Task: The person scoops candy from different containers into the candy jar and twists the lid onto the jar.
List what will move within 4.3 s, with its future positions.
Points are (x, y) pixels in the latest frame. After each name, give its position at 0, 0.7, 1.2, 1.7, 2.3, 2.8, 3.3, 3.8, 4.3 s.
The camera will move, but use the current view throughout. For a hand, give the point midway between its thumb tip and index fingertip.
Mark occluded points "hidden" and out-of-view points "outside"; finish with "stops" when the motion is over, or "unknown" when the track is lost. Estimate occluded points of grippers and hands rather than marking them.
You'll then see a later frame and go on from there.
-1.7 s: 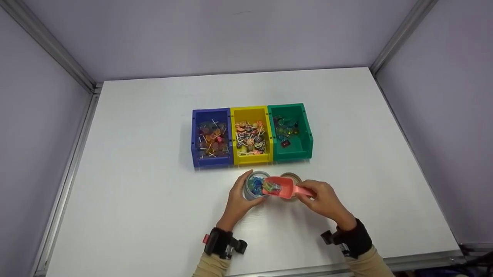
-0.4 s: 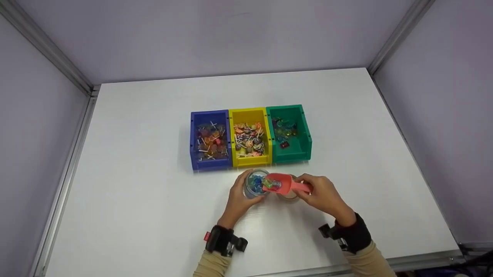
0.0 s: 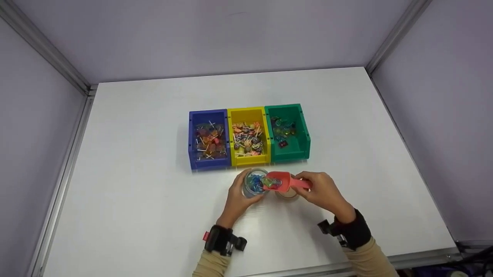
pink plastic scoop: (281, 182) (281, 180) (281, 180) (282, 181) (283, 172) (286, 166) (289, 159) (293, 152) (295, 146)
left hand: (258, 180) (258, 180) (259, 180) (258, 180) (245, 173) (211, 164) (192, 158) (189, 150) (189, 144)
right hand: (293, 183) (291, 180) (295, 182) (297, 183) (297, 177) (299, 169) (302, 163) (304, 156) (306, 149)

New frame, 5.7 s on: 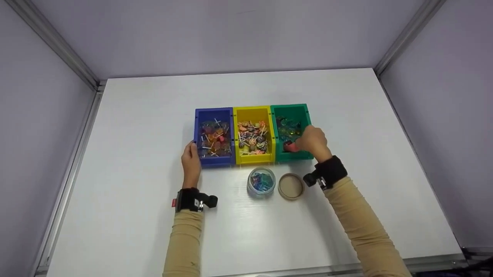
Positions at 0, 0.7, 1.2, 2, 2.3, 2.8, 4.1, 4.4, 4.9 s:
pink plastic scoop: (291, 147) (292, 143) (294, 144) (293, 139) (292, 136) (290, 133) (291, 129) stops
right hand: (301, 142) (301, 144) (301, 146) (296, 145) (294, 144) (292, 141) (294, 137) stops

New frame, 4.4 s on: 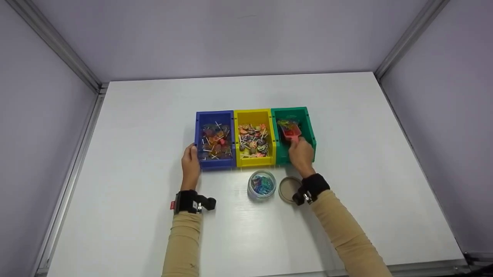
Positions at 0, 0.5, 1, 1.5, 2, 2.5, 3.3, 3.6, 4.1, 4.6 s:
pink plastic scoop: (292, 132) (291, 129) (291, 128) (293, 126) (295, 128) (294, 132) (301, 142) (302, 144) (295, 164) (290, 177)
right hand: (294, 139) (293, 137) (294, 136) (296, 136) (298, 138) (299, 141) (310, 150) (312, 152) (309, 168) (305, 181)

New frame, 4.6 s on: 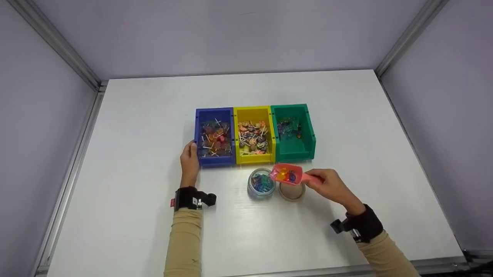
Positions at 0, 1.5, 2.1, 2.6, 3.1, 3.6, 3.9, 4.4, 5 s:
pink plastic scoop: (289, 175) (285, 180) (285, 179) (286, 179) (294, 169) (300, 154) (300, 149) (299, 144) (293, 145)
right hand: (303, 178) (298, 181) (299, 180) (299, 180) (309, 173) (312, 159) (312, 153) (308, 148) (304, 147)

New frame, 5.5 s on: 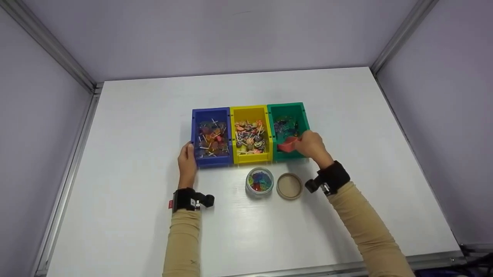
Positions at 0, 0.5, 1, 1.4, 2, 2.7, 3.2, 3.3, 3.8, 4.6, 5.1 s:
pink plastic scoop: (288, 145) (285, 145) (285, 142) (285, 138) (285, 135) (284, 132) (285, 132) (284, 132) (287, 128) stops
right hand: (300, 144) (293, 144) (292, 141) (288, 142) (287, 139) (286, 138) (285, 140) (285, 140) (288, 137) stops

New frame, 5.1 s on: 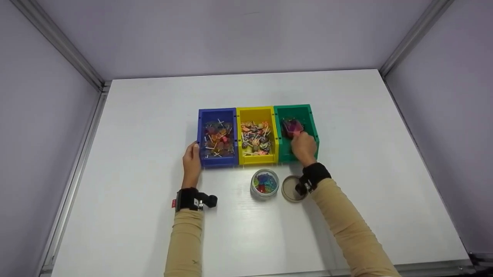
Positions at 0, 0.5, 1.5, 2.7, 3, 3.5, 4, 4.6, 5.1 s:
pink plastic scoop: (294, 128) (295, 128) (296, 129) (299, 137) (300, 138) (300, 142) (298, 154) (294, 164) (292, 174)
right hand: (296, 137) (298, 136) (301, 137) (306, 147) (308, 148) (310, 152) (310, 163) (309, 171) (306, 180)

